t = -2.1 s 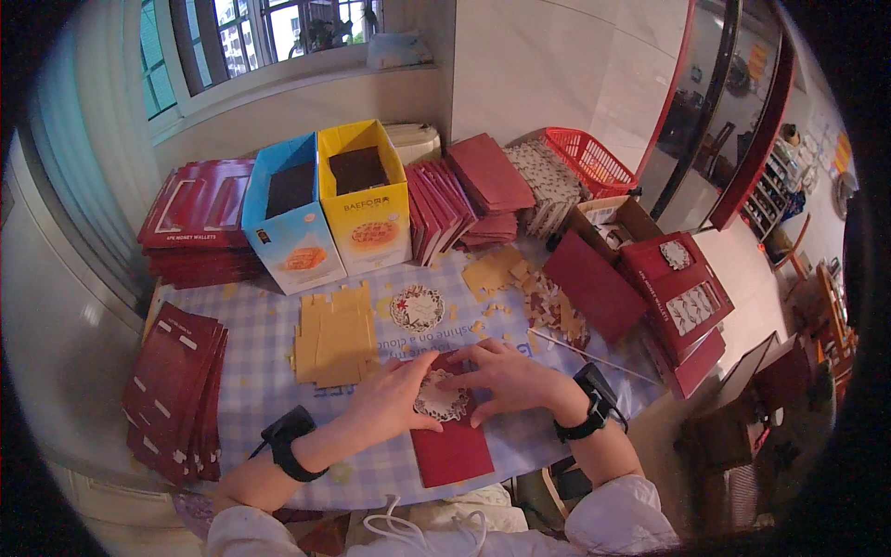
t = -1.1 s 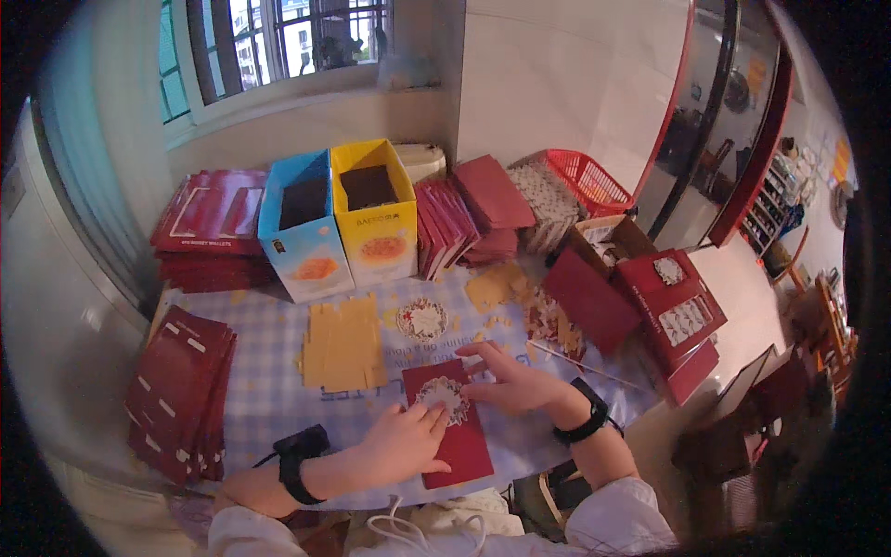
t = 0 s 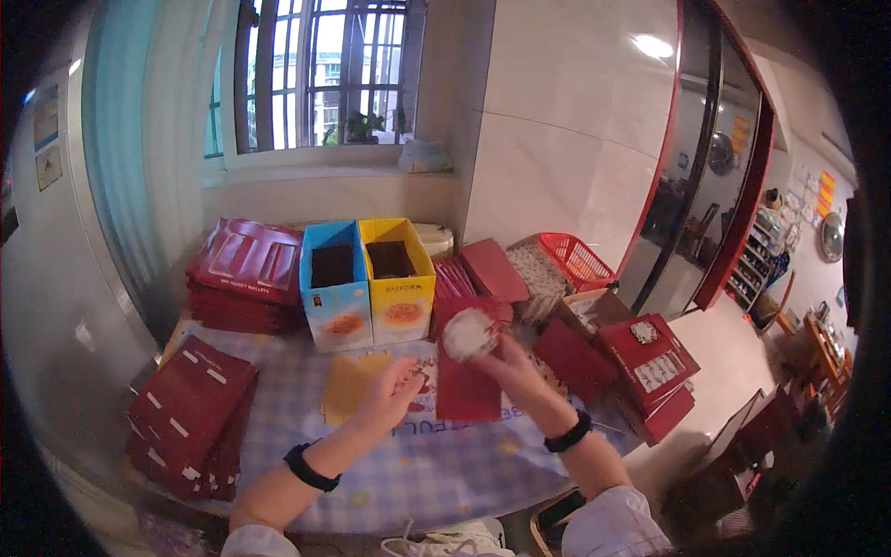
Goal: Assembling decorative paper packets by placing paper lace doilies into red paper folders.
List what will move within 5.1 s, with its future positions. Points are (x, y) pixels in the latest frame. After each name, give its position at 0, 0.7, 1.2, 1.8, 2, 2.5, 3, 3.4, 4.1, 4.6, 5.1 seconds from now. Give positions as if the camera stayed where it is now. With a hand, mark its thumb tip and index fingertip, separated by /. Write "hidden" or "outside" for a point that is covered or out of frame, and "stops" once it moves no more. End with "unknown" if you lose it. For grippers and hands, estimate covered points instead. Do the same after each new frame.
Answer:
red paper folder: (468, 362) (467, 272) (430, 292) hidden hidden hidden hidden hidden hidden hidden hidden
white lace wreath doily: (469, 336) (458, 257) hidden hidden hidden hidden hidden hidden hidden hidden hidden
red paper folder: (575, 359) (575, 359) (575, 359) (575, 359) (575, 359) (573, 362) (535, 331) (437, 358) (418, 368) (443, 370) (462, 454)
left hand: (423, 383)/(413, 354) (447, 351)/(438, 312) (439, 362)/(437, 323) (386, 370)/(386, 344) (356, 354)/(352, 326) (370, 365)/(368, 337) (419, 382)/(405, 339) (428, 375)/(426, 351) (403, 358)/(412, 354) (393, 381)/(379, 329) (437, 483)/(460, 466)
right hand: (475, 355)/(474, 331) (474, 268)/(484, 250) (419, 271)/(425, 270) (490, 298)/(500, 297) (538, 328)/(548, 314) (576, 356)/(581, 345) (557, 332)/(558, 321) (461, 351)/(460, 330) (423, 412)/(435, 345) (465, 373)/(448, 349) (475, 368)/(457, 357)

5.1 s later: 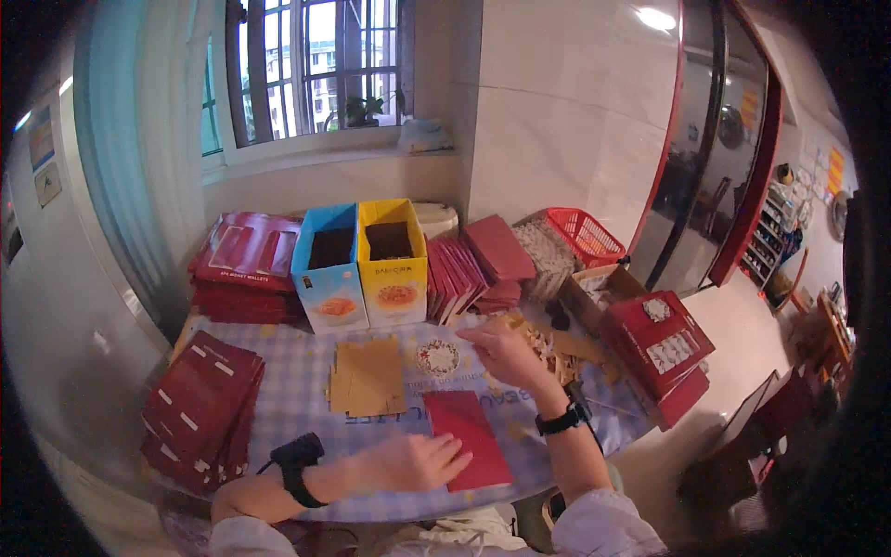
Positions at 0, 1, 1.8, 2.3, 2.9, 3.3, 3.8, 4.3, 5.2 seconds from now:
white lace wreath doily: (439, 356) (439, 356) (439, 356) (439, 356) (439, 356) (444, 355) (436, 335) (392, 357) (404, 368)
left hand: (441, 469)/(464, 451) (415, 429)/(413, 424) (380, 404)/(378, 397) (436, 376)/(439, 347) (425, 371)/(429, 354) (438, 370)/(435, 344) (416, 338)/(428, 318) (360, 350)/(361, 329) (392, 366)/(385, 367)
right hand: (480, 348)/(461, 338) (412, 404)/(410, 396) (405, 398)/(403, 382) (394, 424)/(395, 414) (386, 429)/(382, 415) (385, 428)/(381, 414) (387, 422)/(383, 407) (406, 378)/(403, 367) (425, 360)/(421, 359)

